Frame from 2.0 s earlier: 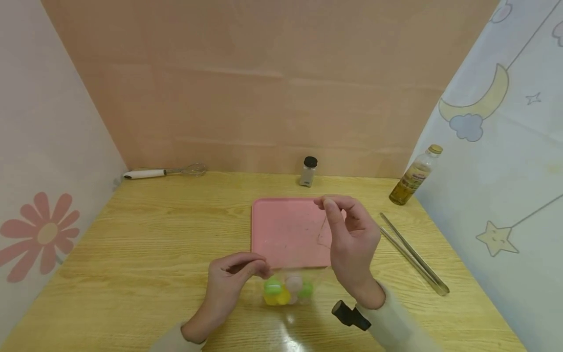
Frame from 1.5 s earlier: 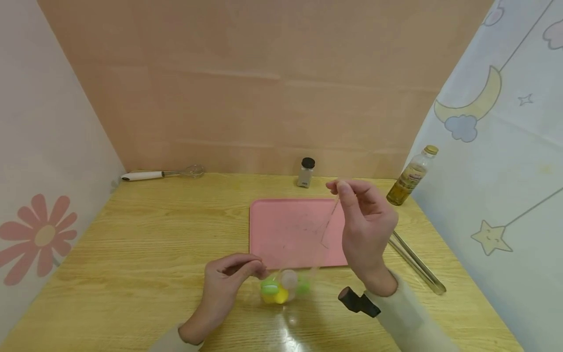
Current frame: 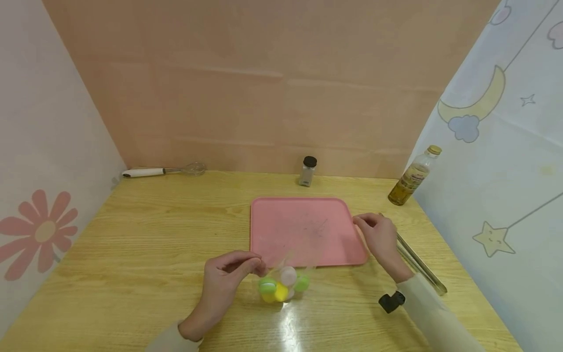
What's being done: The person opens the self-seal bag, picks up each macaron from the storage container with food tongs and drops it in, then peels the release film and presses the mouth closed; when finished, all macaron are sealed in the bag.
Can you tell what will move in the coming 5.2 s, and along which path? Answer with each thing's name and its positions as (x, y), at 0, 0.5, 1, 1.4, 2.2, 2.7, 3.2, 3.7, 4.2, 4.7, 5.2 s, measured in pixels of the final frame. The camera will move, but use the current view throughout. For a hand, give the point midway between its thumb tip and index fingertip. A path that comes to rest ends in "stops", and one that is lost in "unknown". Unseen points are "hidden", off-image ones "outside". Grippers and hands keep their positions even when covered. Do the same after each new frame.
left hand: (262, 264) (262, 264) (263, 264) (262, 264) (259, 261) (252, 252) (255, 246) (254, 245) (253, 249) stops
right hand: (360, 219) (372, 230) (381, 226) (371, 223) (320, 249) (322, 248) (323, 247) (325, 245) (328, 249) stops

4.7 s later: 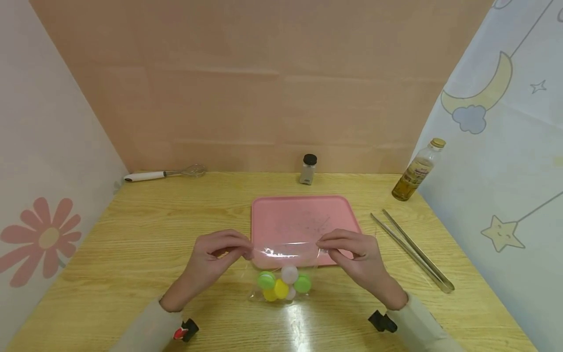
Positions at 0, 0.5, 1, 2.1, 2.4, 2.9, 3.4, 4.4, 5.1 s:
left hand: (252, 252) (250, 250) (256, 253) (257, 249) (258, 250) (271, 252) (287, 262) (266, 266) (255, 260)
right hand: (329, 250) (331, 249) (325, 252) (324, 246) (314, 248) (305, 257) (291, 261) (322, 272) (322, 259)

